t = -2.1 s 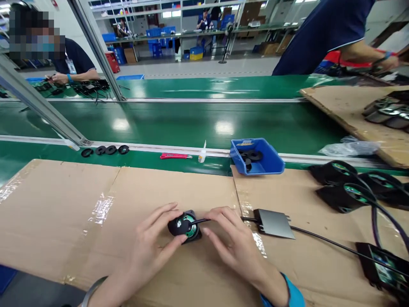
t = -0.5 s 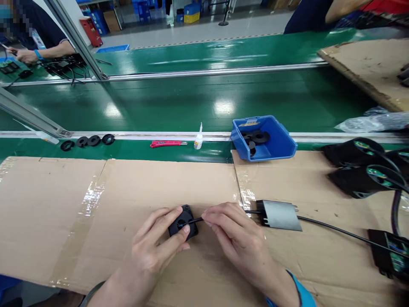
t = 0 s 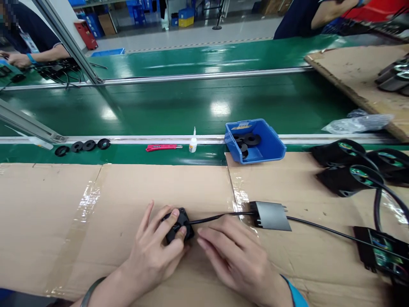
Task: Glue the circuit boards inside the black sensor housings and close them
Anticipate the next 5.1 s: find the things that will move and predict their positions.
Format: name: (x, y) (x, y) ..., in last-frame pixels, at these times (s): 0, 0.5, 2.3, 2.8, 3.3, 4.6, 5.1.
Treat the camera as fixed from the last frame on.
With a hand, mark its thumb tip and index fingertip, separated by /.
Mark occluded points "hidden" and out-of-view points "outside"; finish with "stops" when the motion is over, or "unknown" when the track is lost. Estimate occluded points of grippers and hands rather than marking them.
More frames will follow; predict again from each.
black sensor housing with cable and box: (178, 227) (176, 231) (131, 185) (129, 182) (127, 180) (122, 186) (122, 186)
black sensor housing with cable and box: (345, 179) (345, 179) (345, 179) (361, 174) (296, 186) (161, 226) (139, 238)
round black slotted cap: (176, 227) (174, 230) (128, 183) (126, 180) (124, 178) (119, 182) (119, 182)
left hand: (183, 238)/(184, 234) (175, 237)/(182, 230) (133, 188)/(137, 183) unknown
right hand: (204, 233)/(196, 233) (185, 241)/(181, 230) (212, 185)/(211, 168) (349, 163)/(362, 156) (306, 192)/(308, 196) (252, 230)/(246, 209) (181, 143)/(186, 139)

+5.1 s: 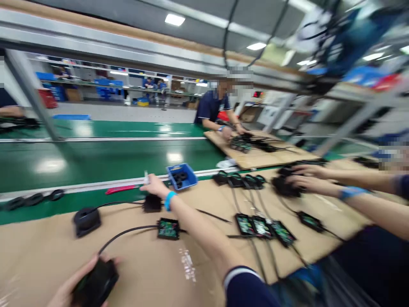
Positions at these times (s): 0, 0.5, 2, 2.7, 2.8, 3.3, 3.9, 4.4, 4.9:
black sensor housing with cable and box: (96, 284) hidden (104, 289) (105, 291) (104, 291) (104, 291) (116, 292) stops
small white glue bottle: (147, 182) (157, 201) (131, 265) (131, 267) (132, 266) (131, 265) (136, 270) (130, 276) (132, 270)
right hand: (140, 182)/(144, 180) (152, 201)/(159, 199) (124, 277)/(120, 266) (124, 276)/(123, 265) (125, 275)/(123, 264) (126, 275)/(123, 264) (131, 281)/(129, 265) (126, 282)/(124, 271) (128, 278)/(126, 265)

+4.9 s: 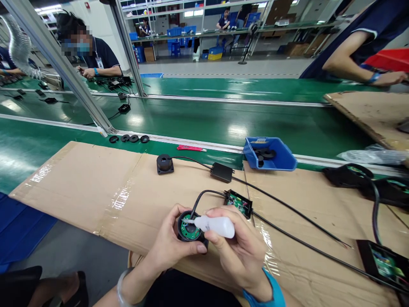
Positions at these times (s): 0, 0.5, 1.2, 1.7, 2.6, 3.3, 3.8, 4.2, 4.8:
black sensor housing with cable and box: (191, 229) (186, 218) (178, 206) (178, 208) (180, 210) (181, 208) stops
round black slotted cap: hidden hidden hidden (263, 154) (172, 212) (166, 203) (173, 202) (174, 203) (154, 202)
small white glue bottle: (217, 225) (253, 171) (221, 146) stops
left hand: (210, 252)/(191, 219) (196, 230)/(185, 205) (185, 211)/(179, 192) (185, 213)/(188, 197) (173, 211)/(176, 198) (174, 208)/(174, 192) (180, 208)/(178, 189) (186, 209)/(178, 193) (152, 205)/(161, 193)
right hand: (208, 227)/(208, 217) (240, 171)/(245, 166) (215, 145)/(218, 141) (260, 154)/(261, 148) (173, 230)/(174, 195) (195, 205)/(190, 204) (195, 202)/(189, 209) (195, 203)/(188, 207) (196, 203)/(188, 204)

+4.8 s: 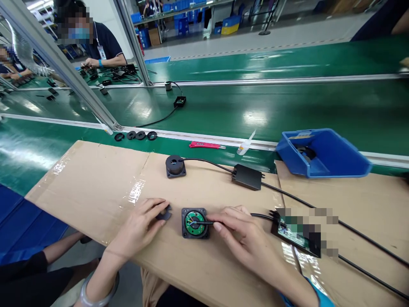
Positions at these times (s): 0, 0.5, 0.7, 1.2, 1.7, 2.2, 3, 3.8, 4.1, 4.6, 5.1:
black sensor housing with cable and box: (194, 223) (198, 222) (199, 222) (199, 221) (199, 220) (199, 221) (228, 205) (225, 210) stops
round black slotted cap: (164, 213) (193, 221) (195, 220) (196, 220) (196, 220) (197, 221) (227, 204) (224, 209) stops
left hand: (161, 216)/(171, 203) (191, 232)/(200, 225) (191, 231)/(202, 228) (194, 232)/(204, 230) (192, 230)/(205, 229) (210, 239)/(204, 232) (231, 199)/(232, 178) (234, 201)/(244, 198) (230, 200)/(241, 198) (216, 185)/(232, 193) (224, 204)/(235, 194)
right hand: (216, 220)/(205, 221) (217, 223)/(204, 221) (218, 224)/(203, 220) (219, 222)/(204, 218) (218, 222)/(208, 221) (223, 222)/(210, 221) (242, 207)/(224, 187) (232, 210)/(218, 194) (227, 210)/(213, 198) (232, 206)/(218, 193) (229, 210)/(223, 201)

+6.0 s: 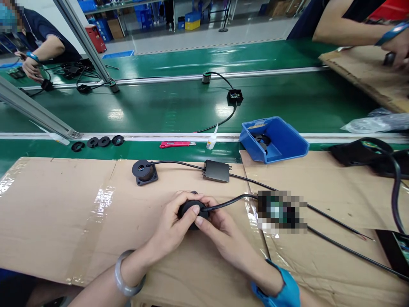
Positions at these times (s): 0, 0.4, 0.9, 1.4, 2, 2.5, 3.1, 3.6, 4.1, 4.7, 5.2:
black sensor housing with cable and box: (193, 213) (192, 213) (192, 214) (192, 214) (189, 207) (197, 214) (153, 200) (148, 198) (142, 196) stops
black sensor housing with cable and box: (358, 153) (358, 153) (358, 153) (358, 153) (358, 153) (358, 153) (358, 153) (358, 153) (374, 145) (213, 211) (193, 230)
round black slotted cap: (194, 211) (192, 212) (192, 214) (191, 213) (189, 206) (198, 213) (151, 197) (145, 195) (139, 193) stops
left hand: (196, 206)/(203, 200) (198, 207)/(201, 204) (185, 191)/(201, 199) (199, 202)/(199, 204) (191, 205)/(193, 193) (200, 224)/(202, 201) (155, 210)/(153, 190) unknown
right hand: (196, 215)/(192, 204) (193, 217)/(190, 206) (193, 218)/(191, 205) (195, 219)/(189, 203) (192, 214)/(191, 199) (189, 214)/(191, 209) (195, 241)/(183, 222) (320, 225)/(313, 231) (376, 129)/(395, 123) (231, 247)/(246, 208) (341, 283)/(324, 239)

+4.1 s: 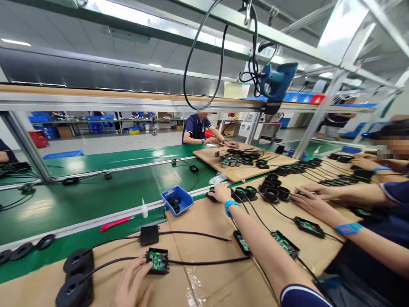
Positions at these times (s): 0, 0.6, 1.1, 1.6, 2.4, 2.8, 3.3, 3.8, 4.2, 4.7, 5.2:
black sensor housing with cable and box: (214, 194) (146, 273) outside (132, 302) (125, 297) (124, 304) outside outside outside stops
small white glue bottle: (144, 210) (144, 210) (144, 210) (144, 210) (142, 210) (153, 299) (169, 278) (174, 277) (170, 270) (162, 284) (153, 286)
left hand: (141, 285)/(148, 266) (148, 263)/(142, 246) (139, 292)/(143, 290) (132, 287)/(137, 287) outside/(131, 281) (124, 305)/(130, 290) outside/(132, 289) outside/(134, 287) outside/(135, 289) stops
right hand: (207, 189)/(211, 185) (163, 305)/(158, 251) (222, 284)/(209, 256) (213, 285)/(200, 258) (136, 210)/(139, 211) outside/(144, 301) (171, 274)/(167, 273) (176, 267)/(174, 267) (172, 267)/(169, 264) (161, 293)/(158, 280) (152, 294)/(150, 283)

